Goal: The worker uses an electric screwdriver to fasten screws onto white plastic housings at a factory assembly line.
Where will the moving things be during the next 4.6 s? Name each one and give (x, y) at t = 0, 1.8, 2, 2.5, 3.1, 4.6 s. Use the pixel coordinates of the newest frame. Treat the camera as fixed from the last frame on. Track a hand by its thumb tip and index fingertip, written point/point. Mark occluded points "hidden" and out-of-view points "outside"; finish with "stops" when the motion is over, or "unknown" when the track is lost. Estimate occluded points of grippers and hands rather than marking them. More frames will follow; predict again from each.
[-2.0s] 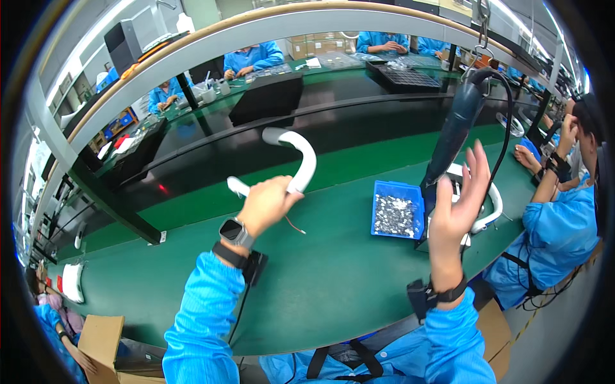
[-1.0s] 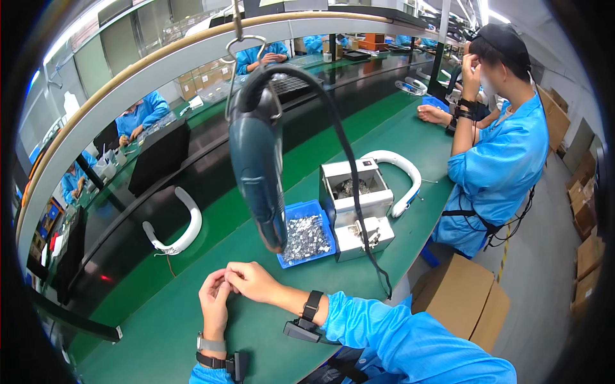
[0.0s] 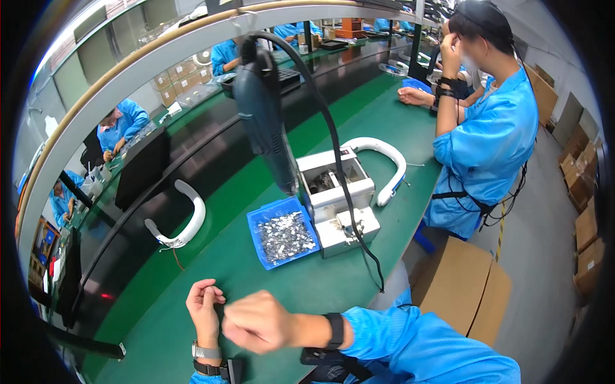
white curved plastic housing: (392, 154) (367, 270) (201, 287) (201, 276) (210, 285) (233, 274)
left hand: (209, 287)/(213, 284) outside/(383, 350) (212, 335)/(248, 274) (184, 290)/(205, 262) (204, 300)/(213, 269) (233, 310)/(236, 279)
right hand: (229, 329)/(239, 330) (442, 265)/(438, 239) (239, 312)/(206, 279) (299, 235)/(295, 232) (326, 165)/(324, 167) (261, 318)/(255, 311)

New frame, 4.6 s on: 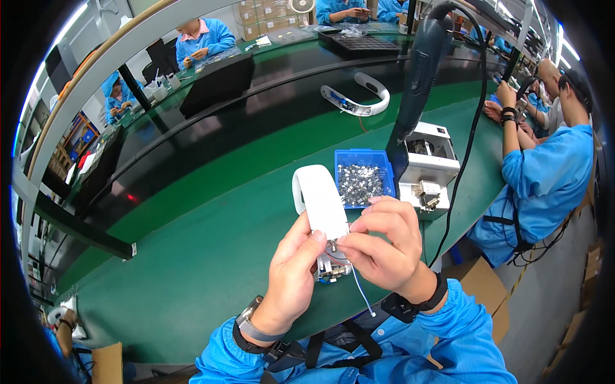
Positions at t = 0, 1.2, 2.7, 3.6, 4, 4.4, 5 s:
white curved plastic housing: (321, 197) (323, 184) hidden (333, 188) (334, 187) (332, 178) (325, 173)
dark electric screwdriver: (421, 77) (481, 129) (488, 179) (478, 111) (468, 100) (468, 102) (461, 99)
left hand: (321, 230)/(331, 201) (329, 218)/(335, 197) unknown
right hand: (342, 249)/(347, 237) (466, 118)/(472, 93) (460, 168)/(485, 144) (562, 99)/(444, 48) unknown

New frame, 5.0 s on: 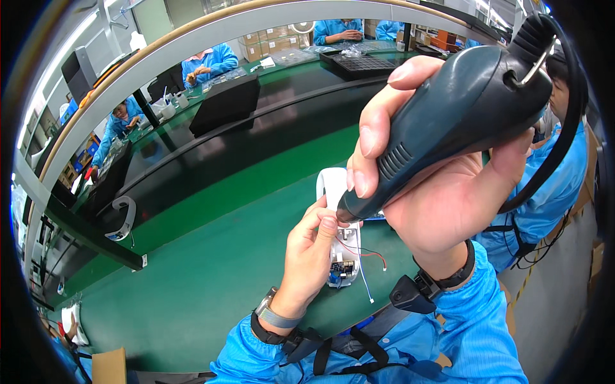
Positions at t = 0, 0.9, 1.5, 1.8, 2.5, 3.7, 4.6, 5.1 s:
white curved plastic housing: (333, 187) (332, 206) (333, 212) (333, 213) (333, 214) (334, 227) (332, 228) (334, 204)
dark electric screwdriver: (442, 120) (412, 105) (409, 105) (405, 106) (407, 111) (388, 113) (381, 118) (472, 180)
left hand: (331, 214)/(349, 224) (342, 228)/(321, 185) (344, 226)/(316, 181) (343, 226)/(316, 181) (344, 227)/(315, 181) (341, 225)/(316, 181) (336, 229)/(318, 187) (363, 236)/(357, 211)
right hand: (545, 123)/(382, 71) (469, 76)/(333, 112) (460, 62)/(326, 116) (468, 60)/(318, 109) (496, 94)/(322, 117) (478, 107)/(317, 126) (485, 114)/(330, 123) (510, 184)/(462, 154)

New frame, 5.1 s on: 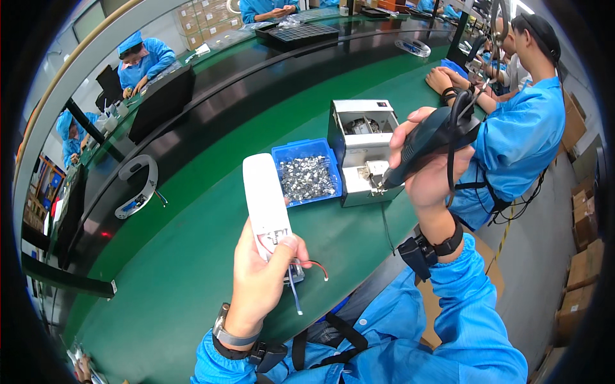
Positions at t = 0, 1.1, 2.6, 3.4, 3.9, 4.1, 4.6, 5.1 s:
white curved plastic housing: (265, 195) (279, 190) (247, 203) (149, 205) stops
white curved plastic housing: (152, 176) (152, 176) (152, 176) (152, 176) (210, 111) (206, 107) (146, 195) (174, 237)
dark electric screwdriver: (430, 142) (447, 103) (242, 144) (286, 85) stops
left hand: (293, 236)/(284, 203) (304, 240)/(294, 203) (244, 263)/(242, 242) (167, 185)/(160, 166) (224, 129)/(214, 133) (207, 121)/(204, 129) (146, 223)/(167, 212) (222, 273)/(214, 243)
right hand: (481, 152)/(409, 115) (562, 65)/outside (156, 186)/(119, 159) (273, 195)/(273, 188) (261, 197)/(265, 192) (261, 190)/(262, 184) (235, 218)/(227, 213) (214, 260)/(207, 258)

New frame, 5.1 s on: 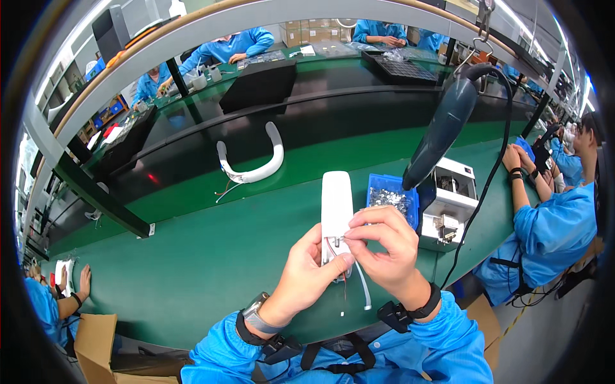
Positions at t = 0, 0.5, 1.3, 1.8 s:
white curved plastic housing: (336, 202) (338, 200) (373, 208) (381, 205)
dark electric screwdriver: (444, 127) (444, 127) (462, 141) (499, 174)
left hand: (349, 252)/(346, 224) (339, 235)/(351, 220) (338, 233)/(348, 235) (352, 231)/(361, 233)
right hand: (349, 237)/(354, 232) (356, 241)/(354, 233) (491, 139)/(459, 111) (497, 159)/(490, 143)

